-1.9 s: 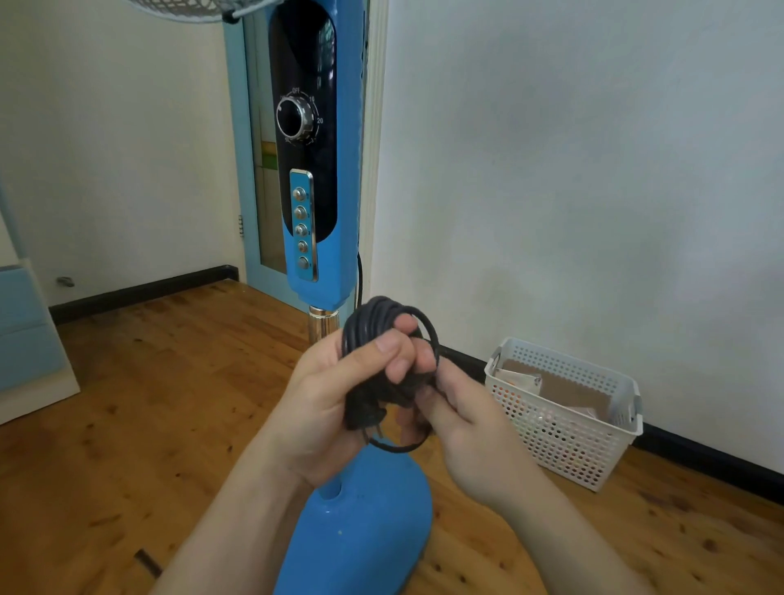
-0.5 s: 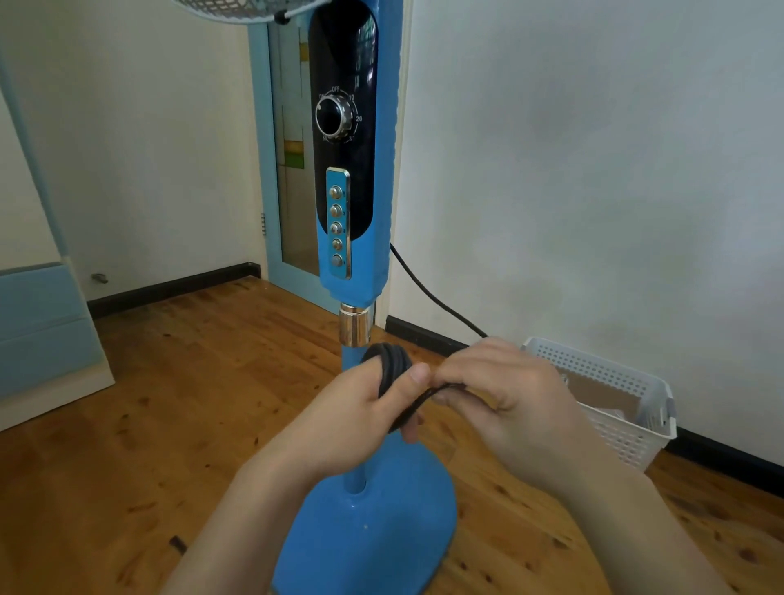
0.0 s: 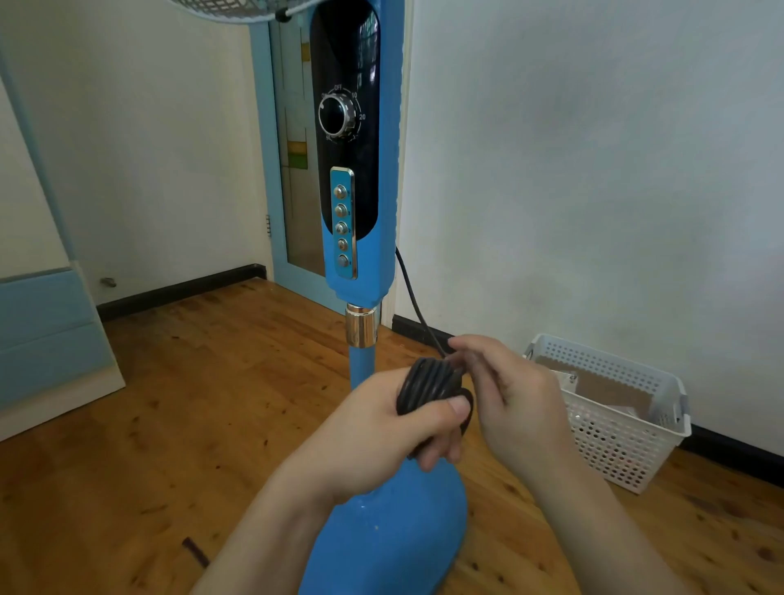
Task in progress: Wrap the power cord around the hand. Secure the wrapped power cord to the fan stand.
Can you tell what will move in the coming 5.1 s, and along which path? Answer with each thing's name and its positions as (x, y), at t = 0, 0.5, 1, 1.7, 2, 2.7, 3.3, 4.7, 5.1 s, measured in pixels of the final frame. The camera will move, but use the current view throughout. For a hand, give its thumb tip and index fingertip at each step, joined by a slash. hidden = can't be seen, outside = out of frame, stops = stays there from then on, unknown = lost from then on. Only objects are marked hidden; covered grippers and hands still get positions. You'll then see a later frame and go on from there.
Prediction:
black power cord: (431, 386) (397, 344) (339, 322) (311, 323) (304, 320) (315, 325) (306, 324) (283, 332) (274, 328)
blue pedestal fan: (358, 221) (358, 221) (358, 221) (350, 222) (359, 221) (351, 216) (345, 212) (353, 211) (351, 208)
left hand: (461, 396)/(440, 444) (414, 337)/(409, 394) (359, 313)/(368, 365) (334, 308)/(339, 357) (329, 305)/(334, 354) (341, 313)/(339, 359) (333, 314)/(332, 364) (311, 322)/(308, 370) (300, 313)/(302, 362)
right hand: (473, 356)/(450, 337) (461, 348)/(430, 312) (399, 232)/(415, 222) (348, 237)/(368, 209) (352, 237)/(383, 209) (343, 217)/(373, 189) (335, 220)/(347, 189) (333, 219)/(353, 187) (317, 218)/(364, 182)

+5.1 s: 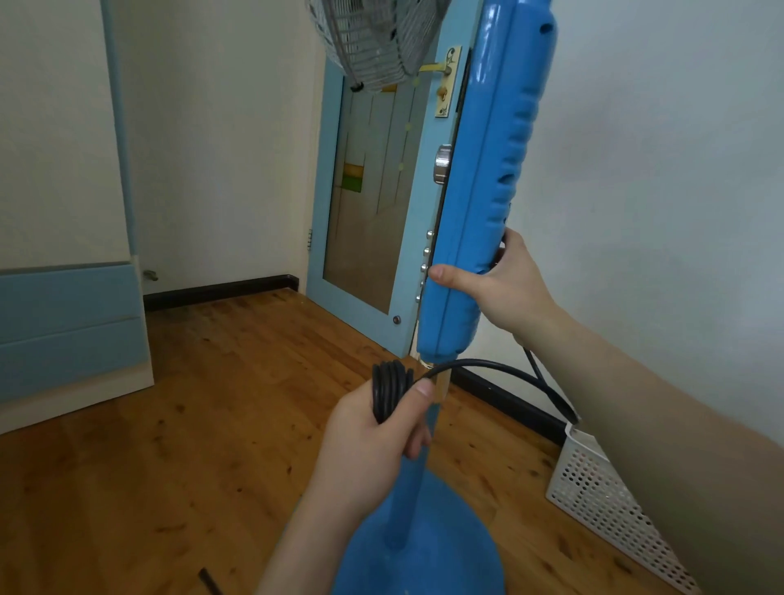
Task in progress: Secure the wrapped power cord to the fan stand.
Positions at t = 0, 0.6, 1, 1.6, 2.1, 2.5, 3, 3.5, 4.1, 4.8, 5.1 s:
black power cord: (392, 388) (361, 384) (375, 386) (469, 382) (435, 347) (439, 349) (468, 350) (477, 334) (453, 295) (454, 333) (471, 332)
blue pedestal fan: (462, 260) (456, 252) (452, 246) stops
left hand: (425, 378)/(418, 431) (391, 371)/(384, 432) (403, 371)/(399, 439) (499, 389)/(479, 460) (484, 339)/(502, 349) (495, 352)/(485, 349) (507, 357)/(481, 368) (509, 346)/(495, 355) (501, 253)/(465, 354) (491, 332)/(446, 369) (501, 292)/(482, 334)
right hand: (429, 267)/(471, 232) (409, 260)/(486, 236) (494, 265)/(471, 277) (497, 370)/(471, 342) (475, 451)/(455, 405) (492, 468)/(472, 448) (517, 435)/(514, 417) (516, 410)/(512, 404) (480, 301)/(489, 323) (488, 300)/(480, 308) (502, 301)/(491, 290)

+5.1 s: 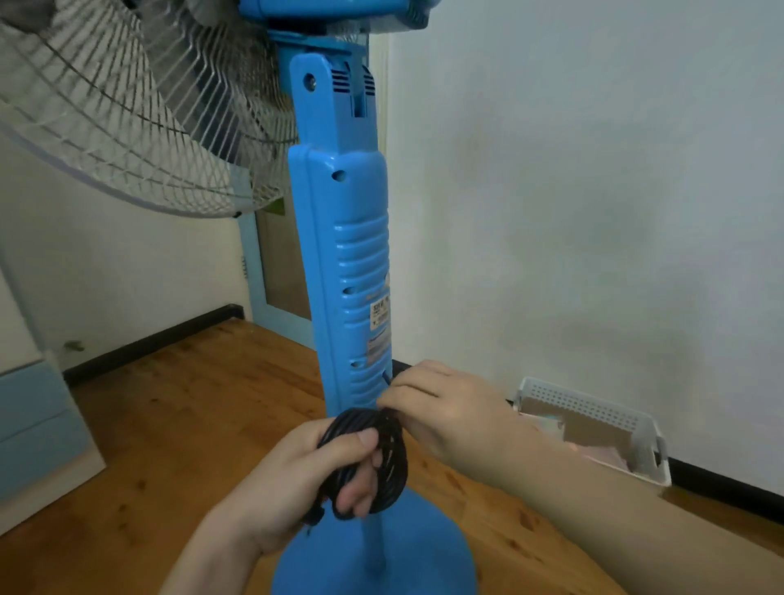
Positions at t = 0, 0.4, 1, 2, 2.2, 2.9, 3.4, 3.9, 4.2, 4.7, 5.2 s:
black power cord: (368, 456) (397, 435) (414, 403) (427, 427) (417, 440) (397, 428) (400, 431) (402, 433) (400, 432) (380, 436) (388, 427)
left hand: (381, 429)/(374, 464) (398, 404)/(403, 433) (443, 408)/(431, 421) (435, 462)/(422, 445) (407, 477)/(380, 448) (395, 428)/(391, 409) (386, 421)/(388, 402) (380, 420)/(392, 394) (378, 420)/(392, 396) (386, 415)/(381, 406) (389, 411)/(380, 396)
right hand: (397, 405)/(386, 395) (422, 414)/(397, 379) (451, 372)/(438, 394) (401, 396)/(412, 402) (409, 394)/(419, 398) (414, 412)/(408, 395) (407, 410)/(398, 389) (409, 406)/(391, 371) (379, 403)/(381, 396) (385, 377)/(386, 373) (419, 358)/(417, 354)

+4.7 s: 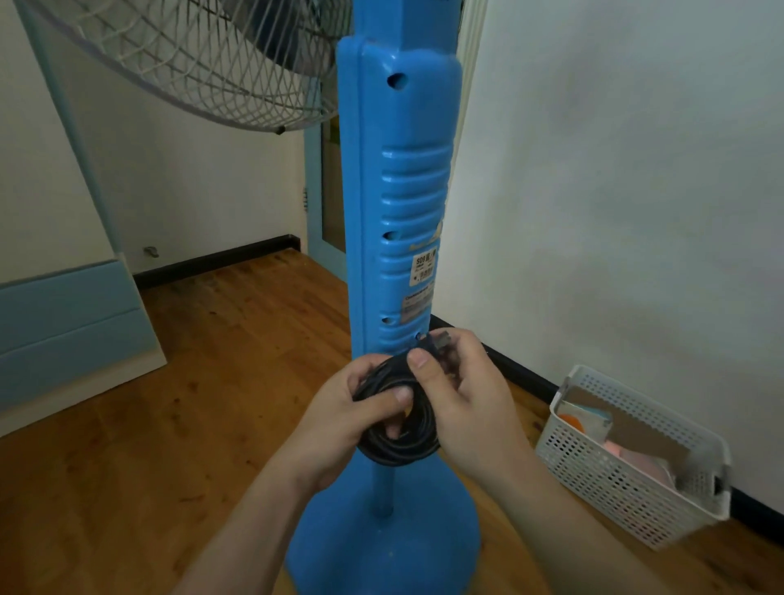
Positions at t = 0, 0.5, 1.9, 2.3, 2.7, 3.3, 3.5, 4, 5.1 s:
black power cord: (399, 411) (410, 404) (417, 385) (411, 382) (411, 381) (414, 381) (409, 385) (408, 392) (403, 394)
left hand: (411, 389)/(408, 375) (415, 385)/(410, 364) (427, 381)/(414, 348) (421, 385)/(415, 347) (424, 382)/(420, 348) (420, 354)/(403, 340) (401, 350)/(406, 340) (381, 351)/(402, 347) (378, 351)/(392, 347)
right hand: (416, 349)/(419, 343) (461, 335)/(459, 330) (485, 319)/(515, 328) (467, 348)/(453, 325) (426, 379)/(414, 333) (420, 372)/(409, 366) (407, 384)/(408, 368) (445, 347)/(416, 363) (430, 356)/(414, 362)

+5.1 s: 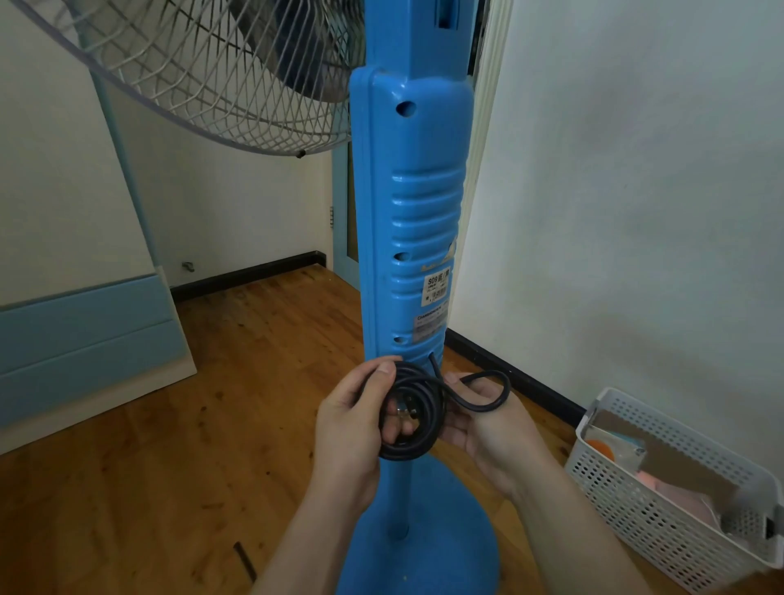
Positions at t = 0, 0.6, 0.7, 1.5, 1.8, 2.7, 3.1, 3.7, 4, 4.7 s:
black power cord: (413, 409) (418, 409) (419, 408) (434, 392) (437, 392) (434, 389) (429, 393) (427, 396) (428, 400) (428, 408)
left hand: (388, 364)/(402, 361) (389, 360)/(409, 361) (389, 362)/(408, 364) (404, 357)/(422, 358) (409, 354)/(428, 359) (413, 343)/(423, 344) (405, 348)/(419, 357) (396, 352)/(415, 366) (396, 355)/(415, 369) (394, 360)/(416, 374)
right hand: (442, 371)/(426, 376) (449, 369)/(411, 374) (452, 370)/(412, 376) (427, 412)/(424, 394) (437, 402)/(449, 379) (542, 334)/(517, 313) (510, 302)/(523, 292) (486, 342)/(502, 297) (455, 356)/(447, 352) (447, 392)/(430, 376)

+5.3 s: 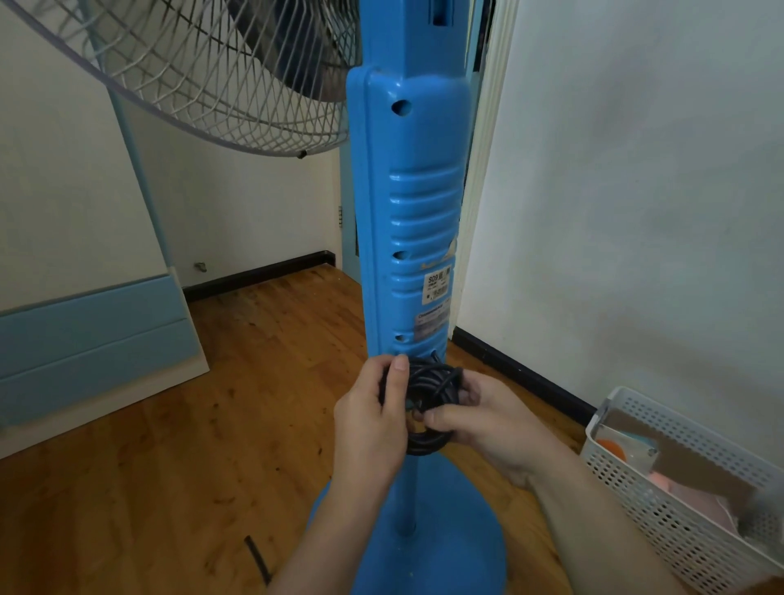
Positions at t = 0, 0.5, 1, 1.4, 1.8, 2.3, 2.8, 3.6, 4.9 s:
black power cord: (426, 401) (431, 409) (433, 407) (443, 391) (448, 395) (467, 390) (470, 388) (462, 409) (431, 406)
left hand: (403, 356)/(413, 365) (438, 377)/(429, 379) (440, 373)/(435, 378) (461, 376)/(449, 370) (460, 417)/(461, 350) (471, 417)/(473, 365) (469, 411)/(458, 356) (463, 440)/(464, 350) (375, 453)/(358, 414)
right hand: (422, 420)/(413, 385) (450, 424)/(435, 366) (451, 430)/(457, 415) (455, 426)/(476, 412) (463, 417)/(479, 398) (472, 416)/(482, 399) (485, 416)/(499, 406) (475, 474)/(480, 444) (441, 475)/(434, 464)

